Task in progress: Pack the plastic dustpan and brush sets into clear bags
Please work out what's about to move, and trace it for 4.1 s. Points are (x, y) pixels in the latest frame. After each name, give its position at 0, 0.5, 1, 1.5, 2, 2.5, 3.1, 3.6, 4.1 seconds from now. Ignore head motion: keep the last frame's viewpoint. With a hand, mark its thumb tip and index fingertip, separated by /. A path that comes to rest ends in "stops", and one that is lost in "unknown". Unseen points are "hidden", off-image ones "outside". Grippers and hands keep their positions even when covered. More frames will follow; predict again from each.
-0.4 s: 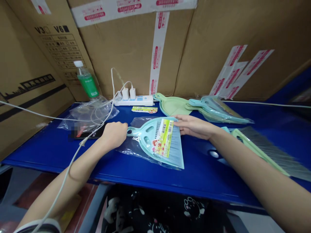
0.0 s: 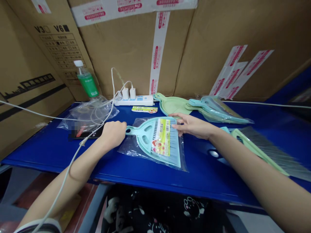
light blue dustpan and brush set with label: (155, 138) (148, 138) (148, 139) (148, 138) (149, 137) (148, 138) (148, 138) (149, 139) (151, 143)
clear plastic bag: (154, 143) (157, 145) (158, 146) (158, 145) (159, 143) (158, 145) (158, 145) (157, 147) (158, 153)
left hand: (120, 128)/(120, 130) (116, 126)/(118, 127) (117, 124)/(118, 125) (117, 124)/(118, 126) (115, 125)/(117, 127) (116, 125)/(117, 126) (116, 125)/(118, 126) (117, 124)/(118, 126) (121, 123)/(122, 124)
right hand: (169, 126)/(164, 117) (173, 130)/(164, 120) (173, 131)/(175, 127) (164, 131)/(177, 129) (162, 127)/(159, 126) (166, 133)/(161, 132) (173, 124)/(170, 124) (176, 124)/(176, 129) (182, 130)/(181, 134)

